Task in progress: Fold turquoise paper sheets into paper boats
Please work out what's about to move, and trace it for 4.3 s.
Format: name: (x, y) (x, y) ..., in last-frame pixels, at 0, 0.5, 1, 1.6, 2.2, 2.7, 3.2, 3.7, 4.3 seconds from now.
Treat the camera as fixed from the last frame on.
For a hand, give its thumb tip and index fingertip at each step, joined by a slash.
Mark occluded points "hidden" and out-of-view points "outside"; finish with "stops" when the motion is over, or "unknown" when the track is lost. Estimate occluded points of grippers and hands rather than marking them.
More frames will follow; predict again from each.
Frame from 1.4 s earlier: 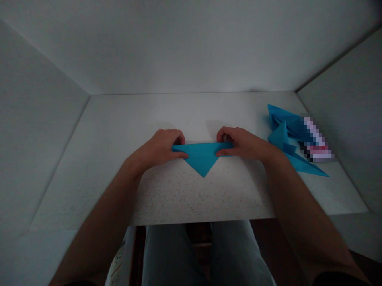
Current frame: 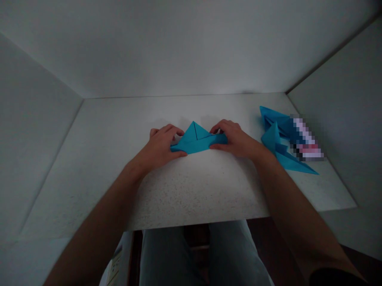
turquoise folded paper boat: (196, 141) (197, 140) (196, 141) (194, 141) (194, 141) (200, 140) (199, 142) (199, 142) (200, 148)
left hand: (186, 153)/(183, 137) (179, 144)/(181, 143) (185, 146)/(187, 141) (184, 146)/(181, 148) (184, 147)/(183, 148) (176, 148)/(181, 148) (179, 151)/(178, 143) (176, 146)/(172, 142) (173, 153)/(178, 150)
right hand: (210, 147)/(211, 136) (217, 146)/(214, 144) (217, 144)/(216, 144) (212, 142)/(211, 138) (210, 142)/(208, 141) (222, 137)/(218, 138) (219, 137)/(215, 138) (217, 139)/(212, 117) (219, 142)/(217, 140)

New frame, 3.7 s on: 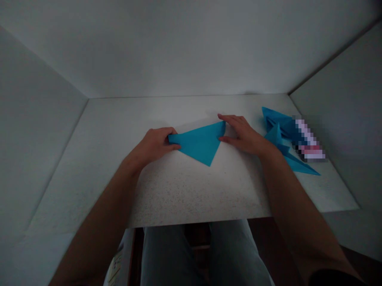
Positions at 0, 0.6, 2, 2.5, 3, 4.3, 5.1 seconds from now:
left hand: (178, 146)/(175, 142) (175, 152)/(180, 149) (175, 151)/(176, 148) (176, 148)/(170, 142) (179, 149)/(179, 147) (182, 149)/(189, 149) (182, 149)/(189, 150)
right hand: (219, 139)/(215, 117) (221, 142)/(219, 140) (220, 148)/(220, 146) (215, 145)/(217, 139) (216, 146)/(218, 139) (221, 148)/(221, 142) (220, 146)/(218, 139)

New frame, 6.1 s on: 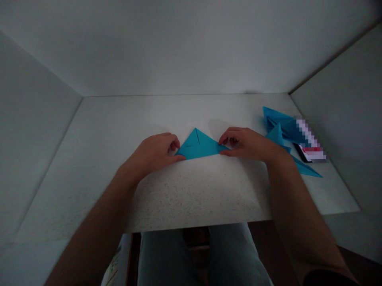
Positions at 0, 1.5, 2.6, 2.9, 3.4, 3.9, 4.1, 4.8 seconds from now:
turquoise folded paper boat: (199, 146) (198, 141) (196, 128) (204, 133) (200, 138) (196, 140) (192, 144) (195, 148)
left hand: (182, 157)/(177, 150) (179, 151)/(186, 147) (191, 146)/(193, 126) (193, 150)/(197, 129) (189, 142)/(192, 125) (181, 136)/(187, 124) (176, 139)/(188, 126) (189, 158)/(187, 147)
right hand: (221, 152)/(219, 146) (218, 139)/(210, 136) (194, 146)/(201, 124) (202, 138)/(206, 122) (203, 138)/(201, 124) (206, 137)/(199, 127) (207, 143)/(194, 130) (204, 150)/(201, 147)

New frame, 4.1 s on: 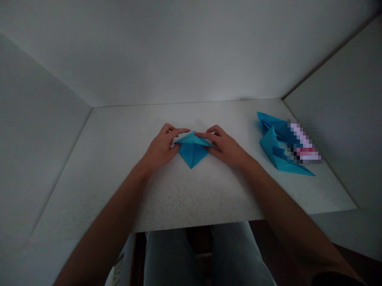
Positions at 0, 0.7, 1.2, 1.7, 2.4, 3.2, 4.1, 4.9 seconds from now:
turquoise folded paper boat: (193, 148) (196, 152) (195, 152) (196, 154) (197, 154) (196, 155) (199, 140) (195, 152)
left hand: (178, 144)/(189, 132) (190, 161)/(188, 150) (189, 163)/(185, 153) (183, 150)/(184, 144) (185, 151)/(182, 144) (186, 153)/(185, 144) (185, 143)/(183, 147) (184, 158)/(179, 146)
right hand: (207, 146)/(194, 135) (204, 153)/(201, 150) (205, 157)/(203, 151) (208, 147)/(207, 144) (208, 151)/(209, 145) (205, 153)/(205, 144) (215, 144)/(216, 147) (205, 155)/(206, 144)

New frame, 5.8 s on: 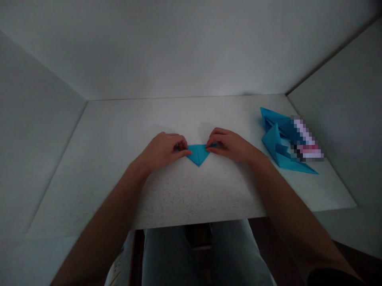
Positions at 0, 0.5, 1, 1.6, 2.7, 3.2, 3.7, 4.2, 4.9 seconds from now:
turquoise folded paper boat: (198, 153) (198, 153) (198, 154) (199, 154) (200, 145) (202, 137) (201, 141) (199, 148) (200, 122)
left hand: (191, 152)/(186, 150) (194, 157)/(190, 146) (196, 161)/(192, 147) (196, 161)/(193, 148) (198, 142)/(193, 134) (189, 140)/(195, 128) (194, 141)/(194, 139) (199, 142)/(197, 146) (175, 116)/(168, 120)
right hand: (207, 150)/(208, 150) (206, 150)/(206, 148) (211, 146)/(212, 145) (210, 158)/(209, 148) (203, 150)/(203, 131) (207, 133)/(207, 131) (206, 144)/(203, 135) (201, 147)/(206, 147) (228, 115)/(228, 120)

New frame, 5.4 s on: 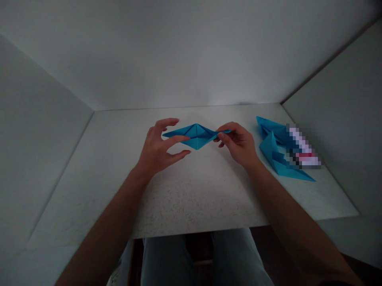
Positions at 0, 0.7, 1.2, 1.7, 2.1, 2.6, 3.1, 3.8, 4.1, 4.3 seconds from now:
turquoise folded paper boat: (197, 136) (201, 140) (201, 143) (204, 138) (203, 136) (203, 139) (200, 138) (198, 138) (199, 142) (197, 142)
left hand: (188, 150)/(186, 140) (185, 146)/(184, 145) (184, 145)/(185, 143) (188, 148)/(192, 142) (194, 153)/(181, 122) (197, 154)/(192, 133) (193, 146)/(187, 136) (189, 145)/(186, 136) (192, 148)/(193, 140) (192, 148)/(192, 140)
right hand: (217, 135)/(218, 133) (209, 148)/(210, 134) (206, 158)/(208, 134) (209, 142)/(211, 131) (213, 138)/(210, 137) (213, 141)/(207, 146) (209, 148)/(209, 146) (207, 146)/(206, 135) (206, 148)/(201, 145) (207, 144)/(207, 143)

